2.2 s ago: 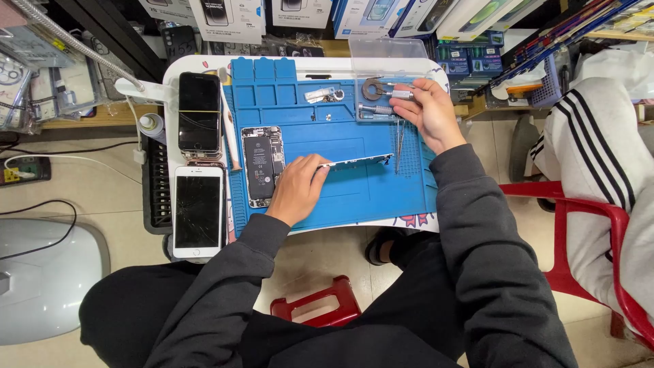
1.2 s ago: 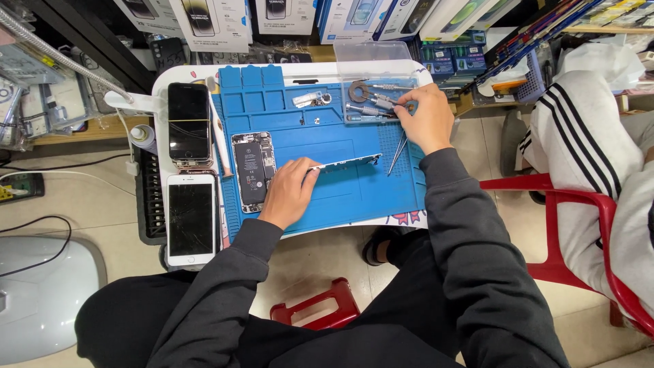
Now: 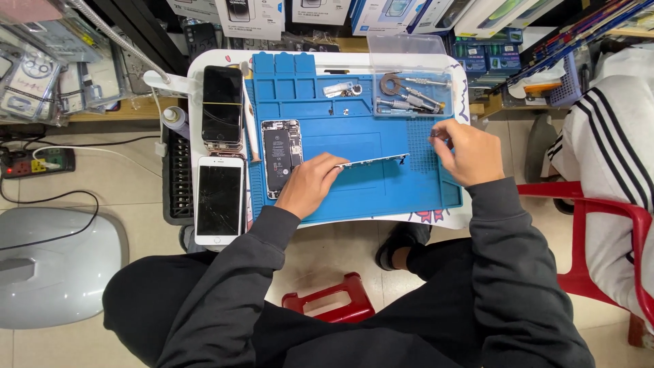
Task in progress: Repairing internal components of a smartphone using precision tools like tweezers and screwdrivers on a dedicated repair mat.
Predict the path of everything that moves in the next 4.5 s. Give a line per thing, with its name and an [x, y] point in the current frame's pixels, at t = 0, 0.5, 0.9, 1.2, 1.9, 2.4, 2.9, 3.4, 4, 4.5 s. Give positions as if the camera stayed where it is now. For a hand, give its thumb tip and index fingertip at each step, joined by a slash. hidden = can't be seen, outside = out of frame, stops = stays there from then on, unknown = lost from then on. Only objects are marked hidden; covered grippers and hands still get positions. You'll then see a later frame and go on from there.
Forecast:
detached white phone screen assembly: [371, 160] [372, 159] [373, 159] [369, 159] [353, 163] stops
curved metal tweezers: [440, 139] [432, 111] [451, 124] [420, 132] [379, 141] [371, 148] stops
right hand: [437, 138]/[436, 133] [430, 130]/[436, 130] [430, 124]/[427, 127] [394, 135]/[388, 140] [356, 155]/[358, 156] [348, 157]/[351, 160] stops

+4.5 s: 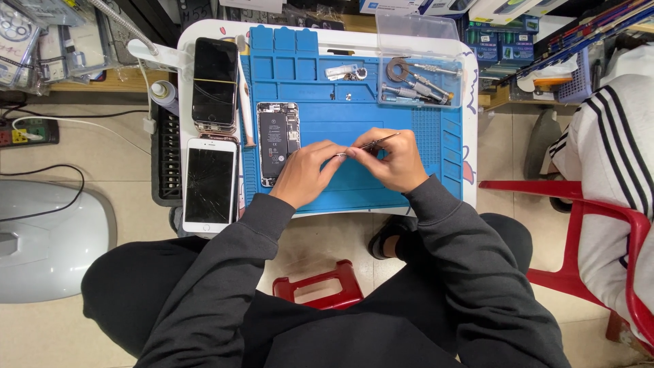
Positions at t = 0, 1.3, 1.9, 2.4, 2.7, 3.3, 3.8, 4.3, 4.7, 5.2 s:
detached white phone screen assembly: [349, 153] [375, 152] stops
curved metal tweezers: [375, 142] [488, 140] [484, 137] [492, 139] stops
right hand: [349, 147]/[351, 151] [472, 131]/[470, 135] [468, 127]/[466, 131] [471, 133]/[472, 138] [468, 134]/[470, 138] stops

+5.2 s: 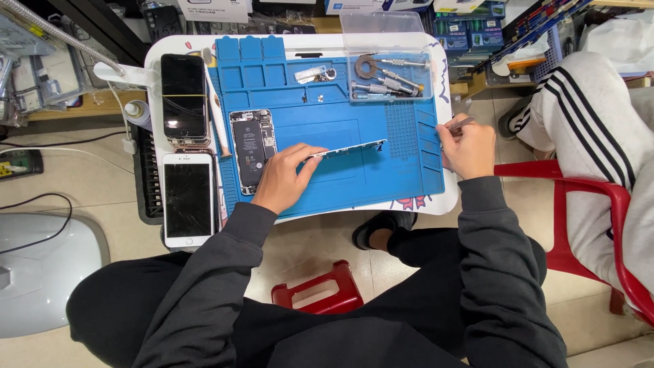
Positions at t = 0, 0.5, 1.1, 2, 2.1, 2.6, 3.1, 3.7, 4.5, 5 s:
detached white phone screen assembly: [348, 148] [347, 147] [347, 148] [325, 147] [322, 150] [320, 137] [330, 149] [342, 148] [318, 150] [322, 150]
curved metal tweezers: [456, 126] [449, 121] [447, 119] [409, 132] [407, 133] [405, 113] stops
left hand: [318, 155]/[327, 152] [319, 154]/[327, 151] [318, 153]/[328, 151] [291, 144]/[304, 135] [279, 146]/[287, 128] [286, 150]/[298, 136] [302, 151]/[314, 140] [305, 150]/[308, 145] [283, 158]/[285, 152] [296, 157]/[296, 148]
right hand: [441, 126]/[445, 129] [433, 121]/[438, 125] [432, 118]/[436, 122] [409, 117]/[408, 111] [409, 120]/[407, 111] [426, 112]/[414, 99] [364, 137]/[358, 137] [375, 135]/[370, 136] [351, 144]/[346, 145] [351, 145]/[347, 144]

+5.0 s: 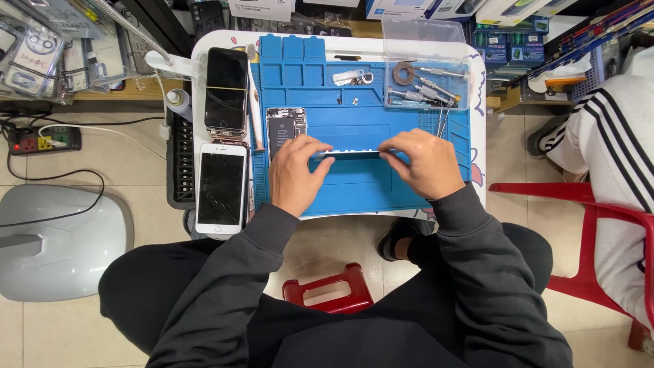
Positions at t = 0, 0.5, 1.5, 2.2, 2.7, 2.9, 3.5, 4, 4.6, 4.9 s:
detached white phone screen assembly: [355, 154] [362, 152] [370, 159] stops
silver precision screwdriver: [430, 93] [432, 94] [439, 89] [419, 121] [419, 117] [402, 130] [399, 138] [395, 139] stops
left hand: [328, 158]/[330, 150] [343, 158]/[347, 149] [359, 162]/[360, 154] [358, 165]/[360, 161] [367, 163]/[371, 158] stops
right hand: [385, 152]/[381, 150] [450, 92]/[447, 92] [440, 95]/[441, 86] [410, 129]/[410, 123] [405, 119]/[401, 122] [387, 134]/[388, 136] [386, 143]/[384, 142] [385, 146]/[383, 142] [380, 146]/[386, 141] [379, 149]/[384, 141]

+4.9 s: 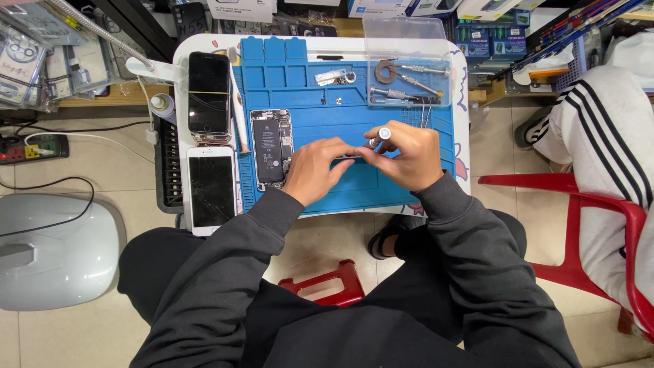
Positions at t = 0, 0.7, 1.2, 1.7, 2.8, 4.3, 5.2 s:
right hand: [361, 146]/[366, 138] [361, 145]/[371, 123] [362, 143]/[371, 122] [362, 145]/[373, 126] [362, 137]/[366, 138] [379, 140]/[369, 125] [369, 138]/[367, 119]

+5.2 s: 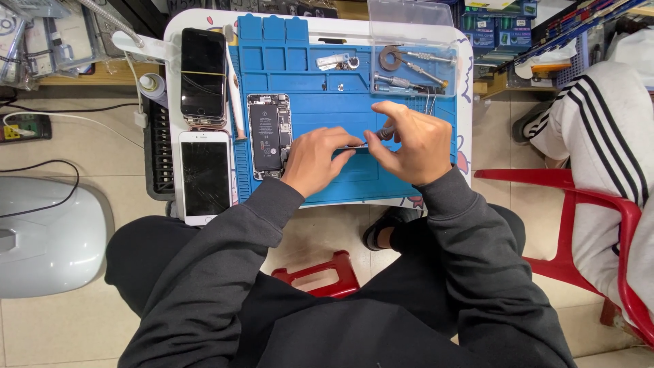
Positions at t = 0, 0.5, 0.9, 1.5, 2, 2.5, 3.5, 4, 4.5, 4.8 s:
curved metal tweezers: [429, 105] [429, 105] [429, 105] [429, 105] [429, 105] [429, 105] [429, 105] [429, 105] [455, 121] [481, 132]
silver precision screwdriver: [386, 133] [394, 125] [399, 121] [396, 123] [396, 123] [397, 121] [422, 69] [421, 75] stops
right hand: [373, 128]/[373, 108] [377, 121]/[387, 102] [385, 118]/[396, 98] [381, 120]/[391, 101] [379, 120]/[391, 102] [379, 120]/[390, 102] [433, 72]/[427, 63] [436, 86]/[436, 80] [430, 117]/[428, 114] [436, 130]/[430, 121]

